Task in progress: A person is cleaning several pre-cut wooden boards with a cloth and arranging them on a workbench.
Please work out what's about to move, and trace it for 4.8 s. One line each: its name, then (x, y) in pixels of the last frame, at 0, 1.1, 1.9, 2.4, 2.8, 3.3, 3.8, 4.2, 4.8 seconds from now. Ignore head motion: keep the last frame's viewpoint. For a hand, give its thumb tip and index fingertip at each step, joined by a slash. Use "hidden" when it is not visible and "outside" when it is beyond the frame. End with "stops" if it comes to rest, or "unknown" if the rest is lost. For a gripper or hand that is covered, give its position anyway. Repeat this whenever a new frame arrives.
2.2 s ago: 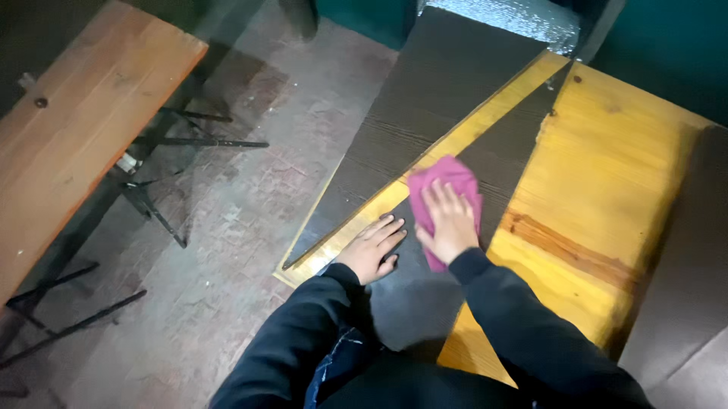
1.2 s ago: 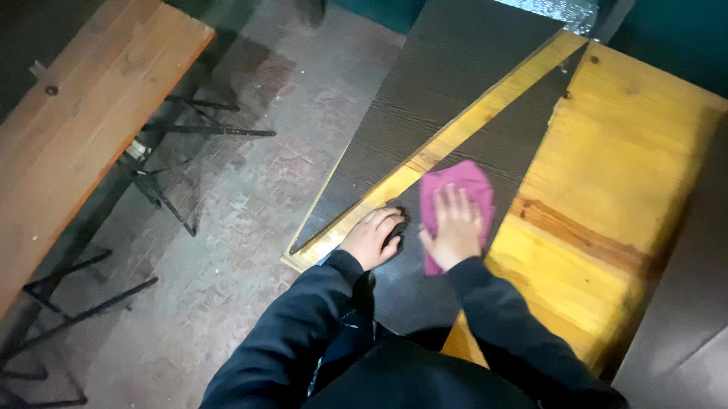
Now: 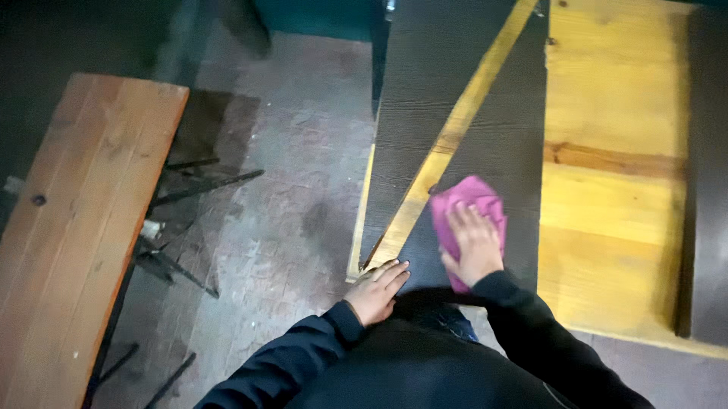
pink cloth: (469, 225) (442, 249) (480, 239) (473, 255) (461, 275) (457, 291) (547, 308) (694, 331) outside
left hand: (391, 302)/(409, 275) (393, 294)/(409, 278) (389, 292)/(402, 279) (387, 288)/(404, 260) (395, 301)/(401, 260) (446, 279)/(448, 259) (547, 299)/(555, 285) (704, 318)/(699, 307) outside
right hand: (442, 247)/(447, 209) (427, 283)/(419, 249) (468, 270)/(453, 238) (465, 278)/(442, 263) (469, 283)/(456, 257) (470, 280)/(462, 259) (556, 319)/(540, 287) (714, 329)/(680, 310) outside

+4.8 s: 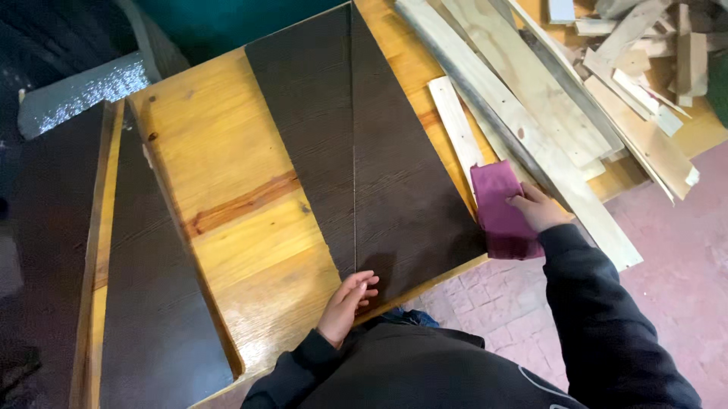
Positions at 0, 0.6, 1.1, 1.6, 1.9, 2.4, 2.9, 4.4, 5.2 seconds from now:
dark triangular board with chipped edge: (154, 295) (154, 295) (154, 295) (157, 305) (163, 295) (172, 299) (229, 256) (271, 258) (277, 256)
left hand: (362, 284)/(373, 274) (306, 291)/(316, 285) (166, 351)/(170, 341) (135, 379)/(120, 357) (138, 363)/(132, 347) (127, 364)/(128, 350) (196, 322)/(180, 304) (238, 286)/(230, 269) (242, 283)/(236, 267)
right hand: (508, 199)/(509, 197) (439, 222)/(429, 215) (314, 286)/(301, 283) (239, 338)/(238, 319) (226, 343)/(231, 316) (243, 309)/(246, 313) (305, 271)/(311, 270) (367, 286)/(375, 266) (357, 303)/(357, 279)

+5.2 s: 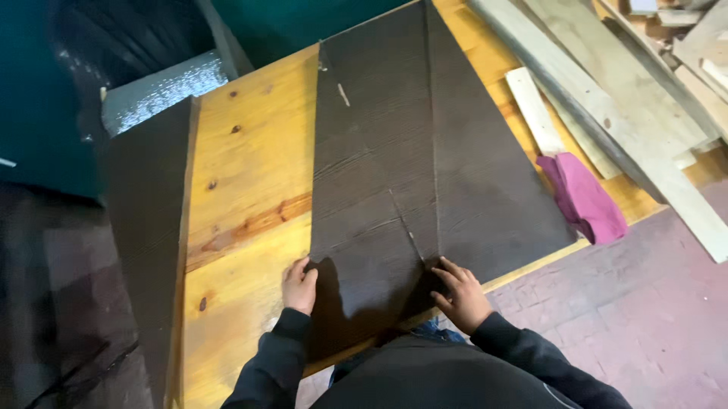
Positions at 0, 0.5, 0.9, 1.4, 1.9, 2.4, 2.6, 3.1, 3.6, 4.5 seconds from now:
pink cloth: (584, 199) (584, 199) (564, 201) (577, 202) (436, 259) (365, 300) (313, 314) (253, 319) (248, 298) (182, 242)
dark triangular board with chipped edge: (355, 244) (350, 227) stops
dark triangular board: (150, 222) (150, 222) (150, 222) (150, 222) (150, 222) (150, 222) (150, 222) (147, 217) (160, 230) (212, 248)
left hand: (314, 271)/(307, 257) (406, 262)/(407, 247) (439, 278)/(449, 270) (438, 269)/(446, 262) (426, 258)/(413, 247) (356, 300)/(351, 279) (300, 317)/(298, 294) (191, 304)/(156, 287) (200, 340)/(172, 315) (197, 289)/(187, 265)
right hand: (434, 293)/(433, 269) (589, 236)/(603, 228) (589, 226)/(606, 226) (596, 229)/(605, 226) (469, 281)/(475, 274) (380, 306)/(365, 282) (332, 318)/(322, 289) (261, 324)/(265, 296) (255, 301)/(258, 276) (174, 256)/(161, 228)

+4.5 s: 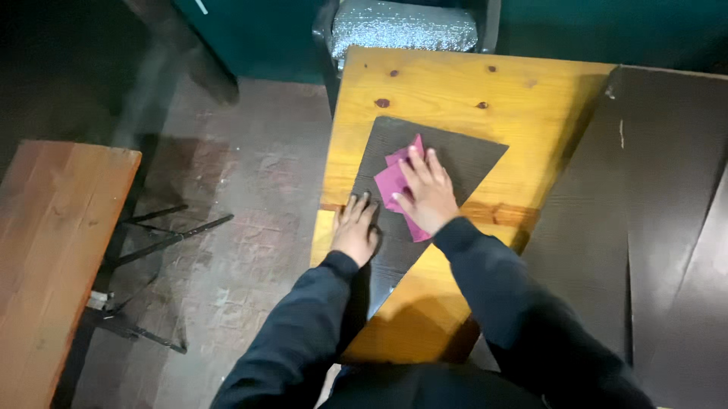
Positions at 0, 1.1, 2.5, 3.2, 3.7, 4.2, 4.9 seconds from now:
pink cloth: (407, 189) (450, 166) (440, 154) (440, 152) (409, 160) (397, 171) (400, 143)
dark triangular board: (409, 204) (409, 172) stops
left hand: (373, 232)/(375, 205) (404, 223)/(404, 191) (399, 220)/(403, 192) (398, 219)/(402, 192) (400, 216)/(397, 192) (400, 221)/(392, 206) (394, 218)/(392, 213)
right hand: (395, 197)/(400, 165) (432, 180)/(425, 155) (417, 166)/(419, 139) (417, 164)/(420, 137) (392, 182)/(385, 150) (378, 186)/(370, 165) (379, 158)/(375, 136)

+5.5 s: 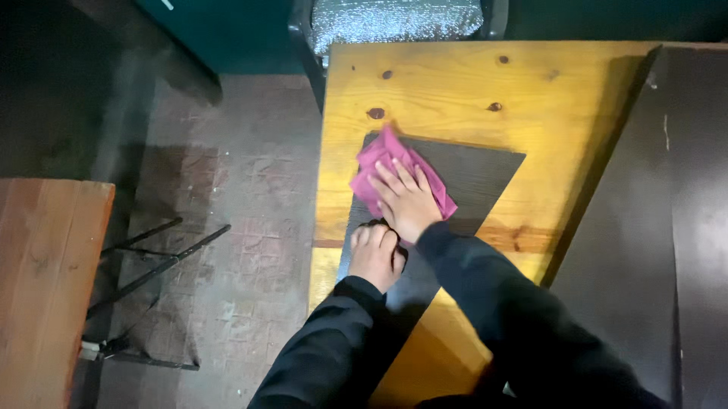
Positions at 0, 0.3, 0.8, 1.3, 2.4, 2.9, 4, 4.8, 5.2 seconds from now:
pink cloth: (399, 182) (463, 162) (453, 184) (430, 214) (432, 186) (415, 212) (410, 267) (416, 267) (435, 250)
left hand: (397, 252)/(393, 244) (396, 250)/(394, 248) (395, 249)/(393, 246) (395, 248)/(391, 246) (422, 273)/(409, 247) (406, 340)/(391, 299) (385, 326)/(384, 307) (383, 323)/(380, 306) (383, 324)/(376, 303)
right hand: (382, 202)/(371, 176) (437, 183)/(433, 152) (432, 210)/(419, 188) (423, 238)/(399, 221) (410, 210)/(403, 181) (392, 236)/(385, 207) (409, 283)/(393, 285) (413, 293)/(392, 293) (431, 272)/(411, 269)

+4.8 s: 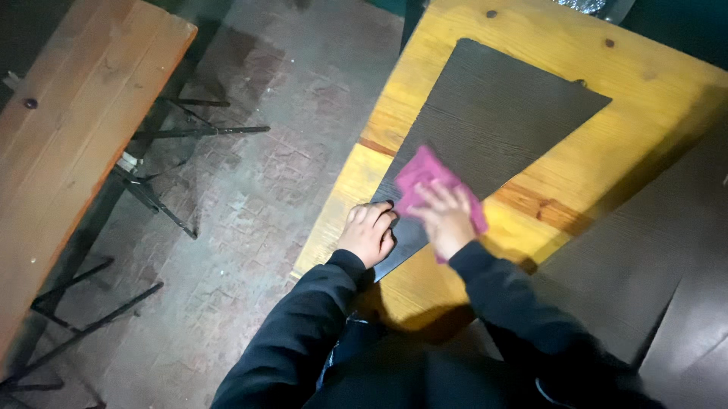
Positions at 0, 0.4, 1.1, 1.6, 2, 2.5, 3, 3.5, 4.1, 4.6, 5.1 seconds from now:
pink cloth: (439, 198) (463, 191) (413, 213) (392, 225) (386, 236) (382, 245) (357, 265) (339, 288) (337, 317) (360, 333) (477, 400)
left hand: (390, 231)/(394, 216) (391, 230)/(392, 210) (388, 228)/(393, 208) (341, 278)/(344, 263) (337, 319)/(345, 279) (340, 311)/(348, 275) (318, 300)/(323, 271) (299, 297)/(305, 276) (314, 317)/(320, 290) (344, 322)/(351, 303) (448, 387)/(459, 365)
right hand: (426, 220)/(408, 212) (450, 210)/(434, 198) (399, 226)/(391, 225) (386, 243)/(363, 221) (369, 254)/(362, 223) (368, 267)/(358, 238) (341, 292)/(330, 264) (330, 307)/(315, 289) (338, 310)/(332, 294) (359, 337)/(378, 308) (497, 408)/(508, 385)

